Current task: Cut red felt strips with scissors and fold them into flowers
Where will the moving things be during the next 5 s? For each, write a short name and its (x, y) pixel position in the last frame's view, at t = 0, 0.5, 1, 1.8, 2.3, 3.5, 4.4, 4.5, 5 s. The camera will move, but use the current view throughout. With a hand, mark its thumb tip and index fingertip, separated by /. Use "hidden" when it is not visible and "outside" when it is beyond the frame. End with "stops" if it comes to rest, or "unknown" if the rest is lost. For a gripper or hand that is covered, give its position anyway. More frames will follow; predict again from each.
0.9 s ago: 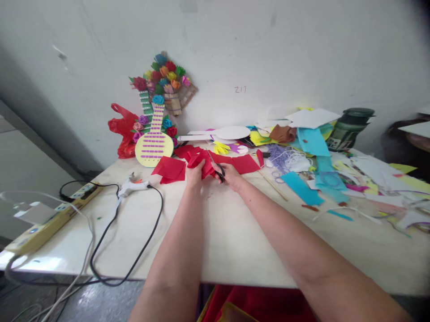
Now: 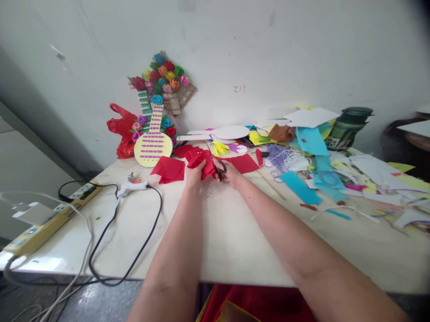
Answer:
black-handled scissors: (218, 170) (219, 169) (218, 168) (219, 168) (220, 168) (222, 156) hidden hidden hidden
folded red felt piece: (202, 163) (203, 163) (203, 163) (203, 164) (203, 164) (192, 164) (209, 166) stops
left hand: (206, 160)/(202, 158) (206, 160)/(202, 159) (206, 160)/(202, 159) (207, 160)/(203, 159) (208, 161)/(204, 158) (198, 160)/(192, 157) (212, 161)/(208, 157) (211, 162)/(208, 156) (200, 159)/(200, 159)
right hand: (214, 159)/(216, 170) (212, 159)/(216, 168) (213, 159)/(216, 164) (213, 158)/(215, 167) (215, 157)/(217, 165) (219, 154)/(219, 160) (213, 158)/(217, 167) (214, 160)/(218, 167) (223, 156)/(224, 162)

